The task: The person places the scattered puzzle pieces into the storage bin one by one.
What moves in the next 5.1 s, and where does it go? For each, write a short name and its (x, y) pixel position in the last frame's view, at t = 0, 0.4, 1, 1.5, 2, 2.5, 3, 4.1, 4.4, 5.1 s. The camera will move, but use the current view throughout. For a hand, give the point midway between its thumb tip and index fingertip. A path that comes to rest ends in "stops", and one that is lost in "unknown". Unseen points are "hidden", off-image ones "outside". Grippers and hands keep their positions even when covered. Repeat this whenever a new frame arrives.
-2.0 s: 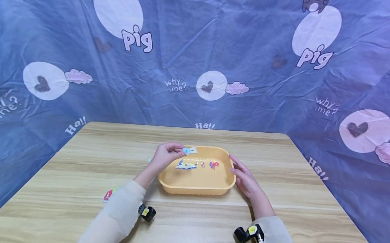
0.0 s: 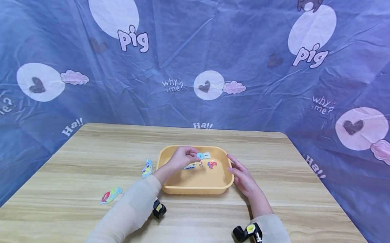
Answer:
small blue and pink puzzle piece: (204, 156) (207, 158) (209, 164) (212, 168) (212, 172) stops
left hand: (202, 158) (205, 160) (209, 166) (212, 170) (213, 173) (213, 174) (212, 175) (212, 167) (209, 160) (193, 149)

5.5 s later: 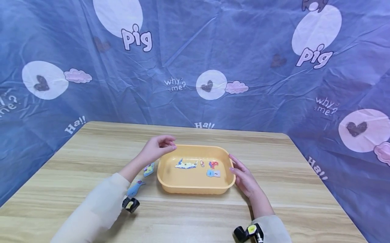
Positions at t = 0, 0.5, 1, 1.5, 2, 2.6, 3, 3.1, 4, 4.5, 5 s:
left hand: (178, 145) (158, 150) (144, 161) (136, 177) (137, 187) (134, 199) (134, 196) (134, 197) (132, 194) (132, 190) (133, 188)

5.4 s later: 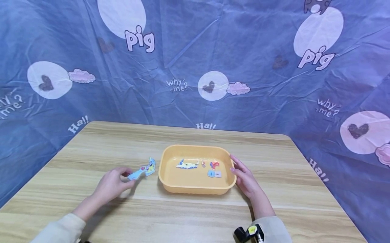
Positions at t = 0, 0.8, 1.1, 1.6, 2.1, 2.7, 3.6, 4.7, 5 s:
long light blue puzzle piece with purple spot: (138, 173) (141, 166) (143, 163) (146, 159) (158, 156) (170, 154) (187, 156) (193, 159) (196, 160)
left hand: (135, 179) (138, 170) (140, 166) (144, 163) (157, 159) (169, 158) (187, 159) (193, 162) (196, 163)

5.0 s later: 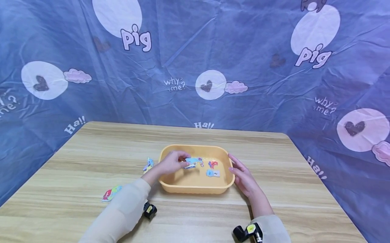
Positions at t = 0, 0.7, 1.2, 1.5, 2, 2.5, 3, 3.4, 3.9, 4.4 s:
long light blue puzzle piece with purple spot: (194, 160) (196, 163) (196, 165) (196, 166) (196, 167) (197, 169) (196, 169) stops
left hand: (194, 163) (197, 165) (197, 167) (197, 167) (197, 169) (198, 171) (198, 171) (198, 172) (196, 172) (196, 168)

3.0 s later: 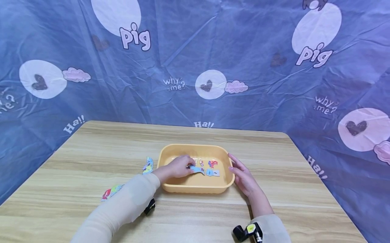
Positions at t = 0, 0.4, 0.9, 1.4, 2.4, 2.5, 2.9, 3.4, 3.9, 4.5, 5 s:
left hand: (198, 171) (197, 172) (196, 172) (196, 168) (191, 153) (189, 152) (180, 145) (164, 143) (152, 149) (150, 160) (151, 171)

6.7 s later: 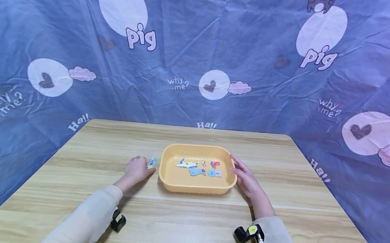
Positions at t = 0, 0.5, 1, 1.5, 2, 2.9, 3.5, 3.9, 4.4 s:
blue and yellow puzzle piece: (152, 163) (152, 163) (152, 163) (151, 157) (151, 153) (152, 149) (162, 147) (171, 147) (186, 150)
left hand: (152, 172) (151, 172) (151, 172) (151, 163) (152, 157) (154, 150) (164, 149) (173, 149) (186, 153)

